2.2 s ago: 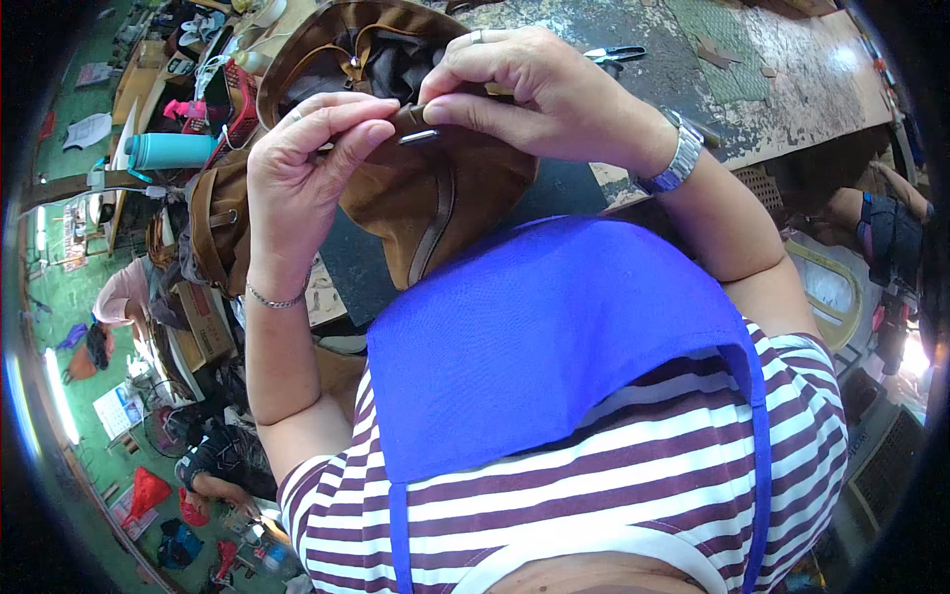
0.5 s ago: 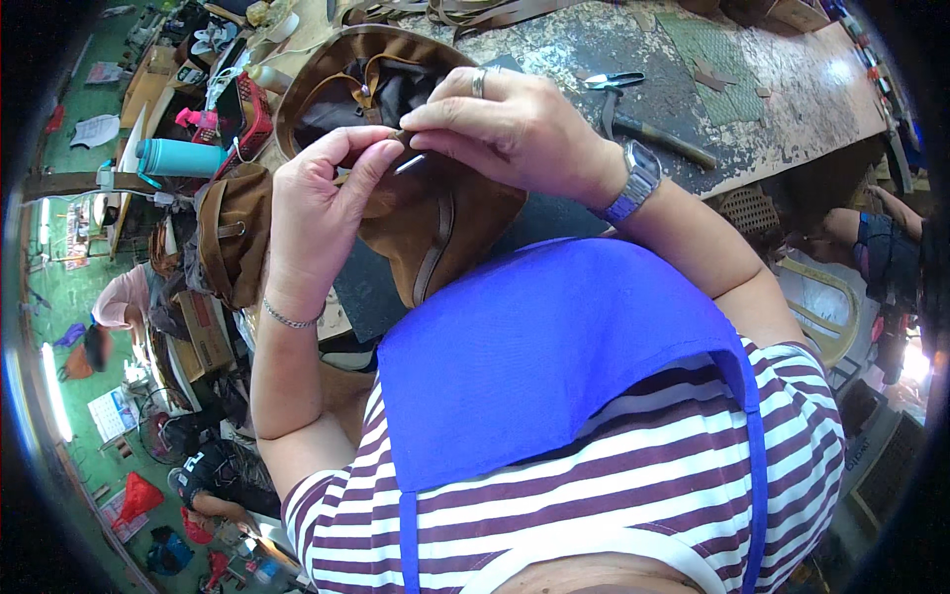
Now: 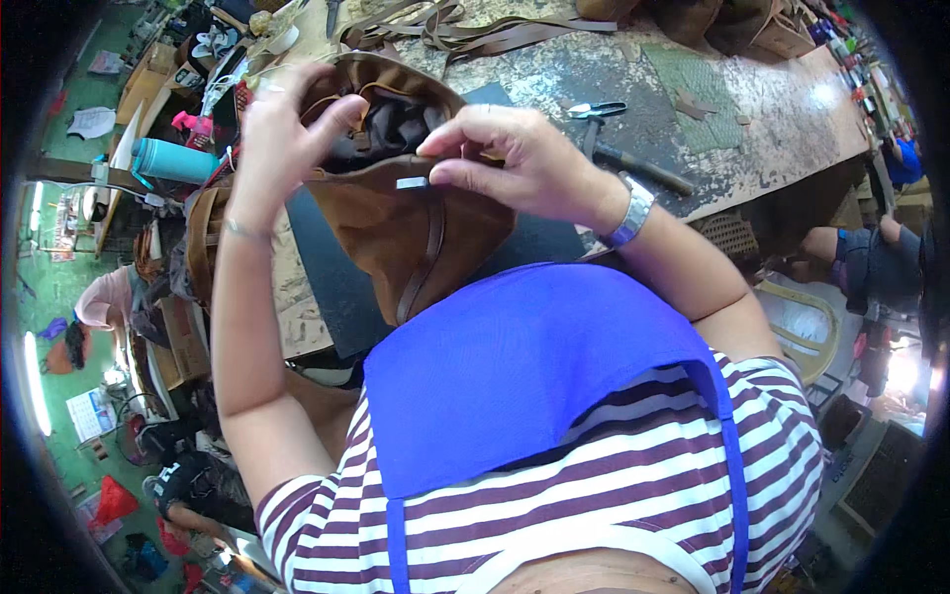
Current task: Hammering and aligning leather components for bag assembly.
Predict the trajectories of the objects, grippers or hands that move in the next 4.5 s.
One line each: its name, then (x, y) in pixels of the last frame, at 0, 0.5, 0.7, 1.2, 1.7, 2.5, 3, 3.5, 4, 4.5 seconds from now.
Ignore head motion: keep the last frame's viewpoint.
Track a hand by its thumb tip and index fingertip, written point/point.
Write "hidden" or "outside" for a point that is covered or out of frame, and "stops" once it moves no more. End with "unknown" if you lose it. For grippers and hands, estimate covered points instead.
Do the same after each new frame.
brown leather bag: (404, 181) (282, 141) (363, 125) (373, 140) (375, 142) (359, 192) (324, 235) (332, 209) (376, 170) (400, 156)
hammer: (628, 162) (628, 162) (628, 162) (585, 146) (478, 156) (432, 213) (420, 243) (418, 182) (468, 150) (463, 206)
left hand: (355, 99)/(327, 65) (123, 127)/(119, 112) (359, 137)/(357, 124) (363, 157)/(359, 143) (361, 160)/(360, 147) (292, 241)/(297, 224) (327, 326)/(305, 319) (327, 209)/(328, 188) (354, 243)/(332, 227) (377, 213)/(377, 181)
right hand: (442, 177)/(430, 153) (448, 192)/(430, 185) (496, 182)/(478, 171) (610, 179)/(618, 165) (524, 180)/(540, 169) (493, 218)/(508, 202) (472, 231)/(486, 212) (464, 188)/(479, 173) (516, 162)/(530, 145) (497, 216)/(515, 202)

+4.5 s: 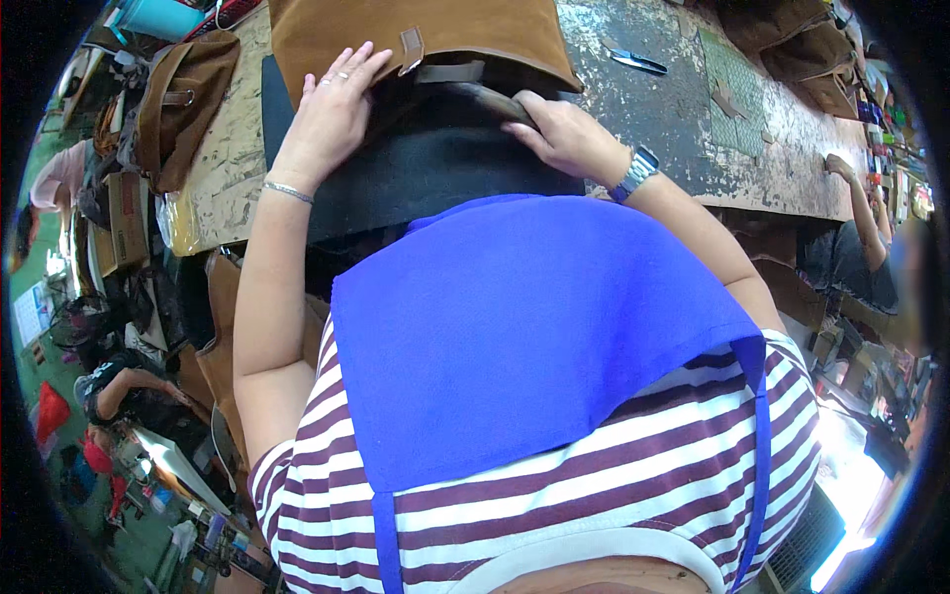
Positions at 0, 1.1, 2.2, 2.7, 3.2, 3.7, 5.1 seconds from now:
brown leather bag: (416, 37) (352, 78) (351, 96) (376, 46) (425, 25) (487, 30) (344, 66)
hammer: (487, 97) (406, 101) (359, 169) (418, 115) (535, 43) (572, 92) (505, 110)
left hand: (372, 87)/(384, 53) (252, 181)/(237, 141) (246, 179)/(238, 142) outside (315, 28)/outside outside (310, 125)/(311, 101)
right hand: (506, 127)/(528, 120) (441, 123)/(447, 99) (412, 173)/(426, 155) (455, 137)/(478, 121) (564, 84)/(586, 81) (589, 131)/(609, 129) (530, 139)/(549, 127)

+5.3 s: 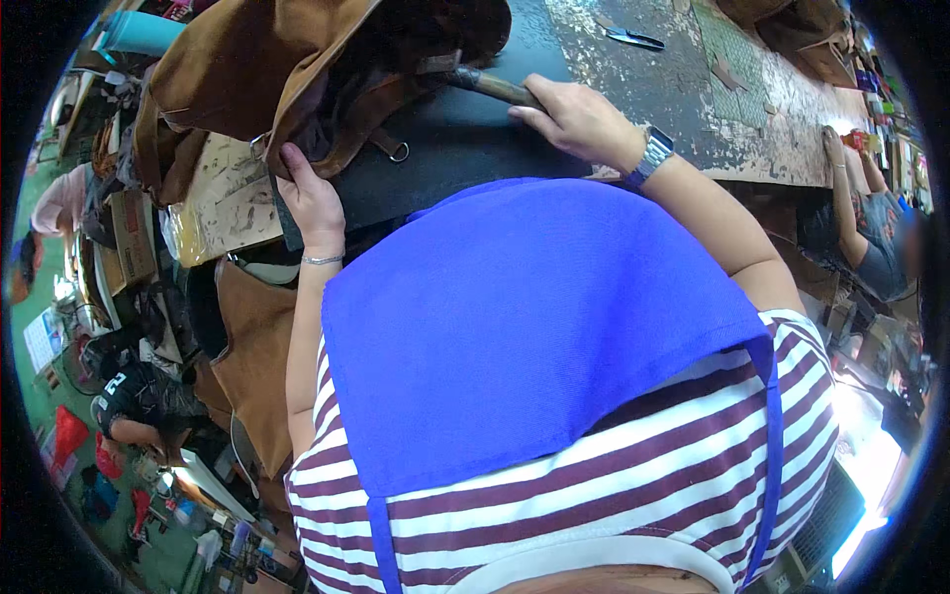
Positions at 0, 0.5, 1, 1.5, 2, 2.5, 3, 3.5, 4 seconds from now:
brown leather bag: (327, 71) (326, 80) (322, 85) (324, 106) (320, 102) (325, 101) (318, 79) (295, 17) outside
hammer: (487, 85) (453, 77) (407, 110) (359, 155) (349, 196) (466, 74) (514, 72) (700, 50) hidden
left hand: (286, 142)/(271, 123) (282, 155)/(288, 133) (301, 157)/(288, 131) (309, 214)/(287, 193) (281, 229)/(292, 192) (319, 220)/(288, 197) (323, 222)/(291, 195) (226, 56)/(219, 12) unknown
right hand: (518, 113)/(537, 100) (494, 99)/(512, 83) (456, 122)/(476, 102) (420, 158)/(436, 135) (404, 195)/(415, 168) (509, 106)/(531, 95) (550, 112)/(563, 100) (690, 62)/(697, 40) outside

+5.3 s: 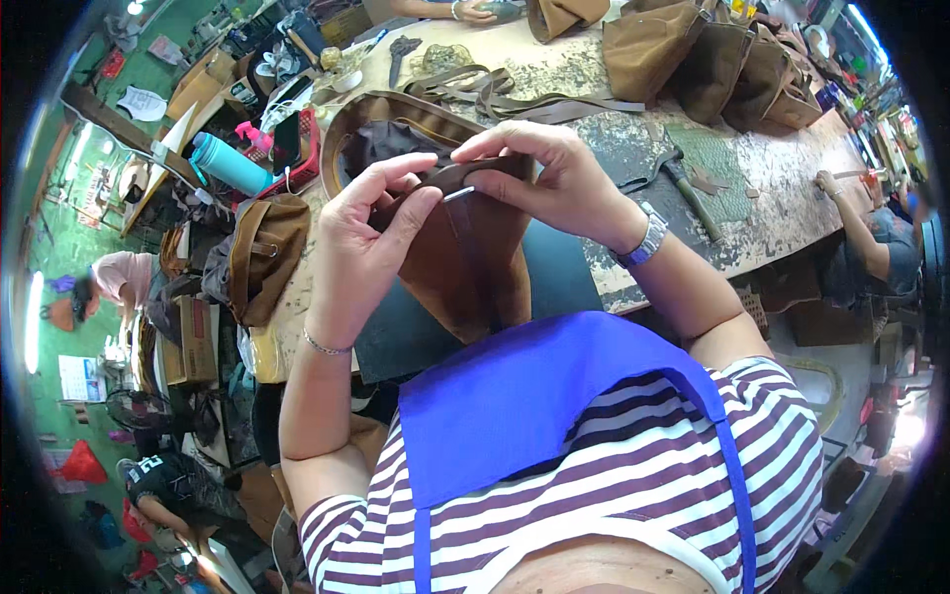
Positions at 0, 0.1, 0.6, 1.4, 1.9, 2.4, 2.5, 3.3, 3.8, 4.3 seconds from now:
brown leather bag: (442, 208) (445, 211) (447, 215) (447, 224) (454, 228) (456, 221) (460, 227) (480, 156) (444, 176) (437, 200)
left hand: (434, 196)/(431, 165) (456, 209)/(441, 166) (447, 196)/(430, 154) (425, 186)/(429, 170) (437, 218)/(428, 186) (452, 329)/(482, 315) (459, 335)/(491, 317) (538, 206)/(539, 171) (392, 81)/(414, 90) (402, 144)/(421, 155)
right hand: (479, 182)/(462, 154) (480, 186)/(466, 157) (474, 186)/(459, 162) (476, 170)/(462, 166) (495, 175)/(488, 170) (592, 250)/(596, 253) (596, 256)/(600, 260) (507, 112)/(503, 72) (478, 90)/(474, 98) (449, 161)/(447, 166)

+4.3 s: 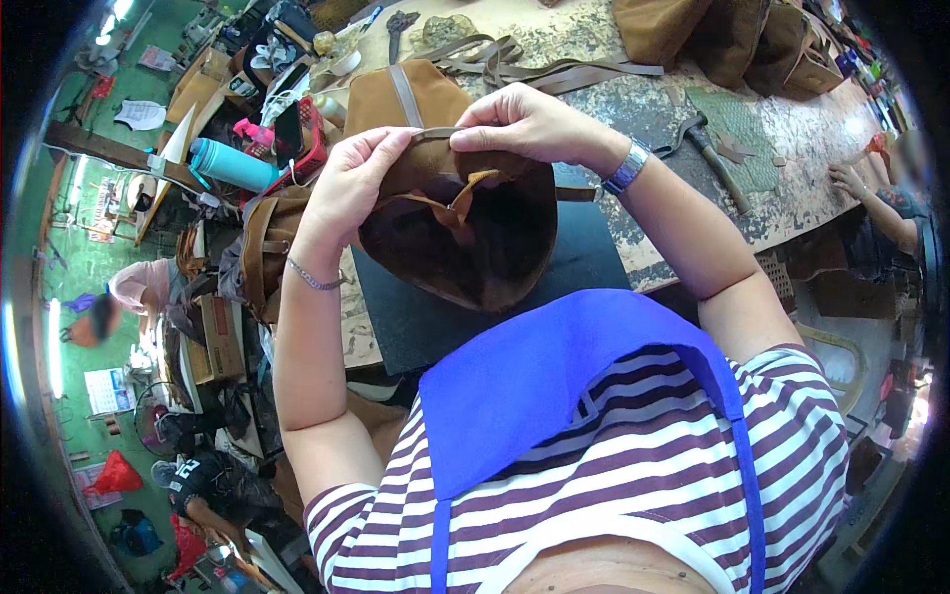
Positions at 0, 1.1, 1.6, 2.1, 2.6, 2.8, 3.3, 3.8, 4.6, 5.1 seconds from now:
brown leather bag: (448, 186) (456, 190) (462, 187) (460, 190) (458, 191) (460, 192) (469, 189) (467, 188) (456, 189) (450, 191)
left hand: (403, 130)/(426, 139) (472, 169)/(452, 129) (489, 155)/(466, 117) (473, 147)/(461, 142) (482, 155)/(473, 148) (482, 157)/(473, 151) (459, 141)/(466, 148) (453, 142)/(462, 150) (455, 156)/(436, 137) (451, 275)/(421, 254)
right hand: (456, 144)/(456, 148) (474, 152)/(477, 141) (483, 135)/(488, 123) (468, 108)/(473, 119) (474, 133)/(483, 139) (475, 144)/(481, 138) (478, 118)/(483, 135) (476, 150)/(484, 136) (461, 142)/(465, 131) (452, 137)/(454, 125)

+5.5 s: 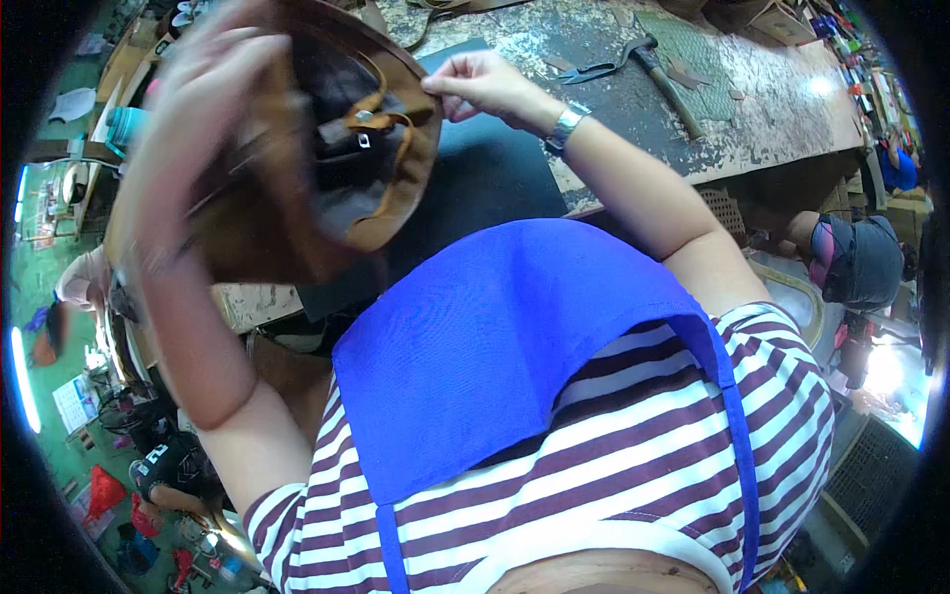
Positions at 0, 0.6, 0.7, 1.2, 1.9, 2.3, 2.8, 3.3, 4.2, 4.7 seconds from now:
brown leather bag: (289, 148) (331, 164) (332, 163) (332, 167) (338, 161) (337, 163) (318, 145) (339, 157) (444, 150) (369, 171)
hammer: (663, 85) (649, 64) (648, 58) (482, 103) (480, 90) (658, 48) (717, 63) stops
left hand: (260, 43)/(266, 10) (433, 126)/(420, 103) (434, 127)/(422, 104) (432, 133)/(426, 106) (434, 128)/(427, 100) (447, 137)/(408, 96) (325, 185)/(322, 162) (238, 284)/(218, 241) (364, 202)/(368, 155) (118, 289)/(105, 242)
right hand: (425, 81)/(432, 92) (654, 80)/(670, 79) (641, 72)/(656, 75) (505, 150)/(520, 141) (507, 137)/(528, 132) (659, 73)/(667, 56) (460, 129)/(432, 114) (499, 136)/(481, 119) (459, 115)/(422, 120) (597, 220)/(504, 142)

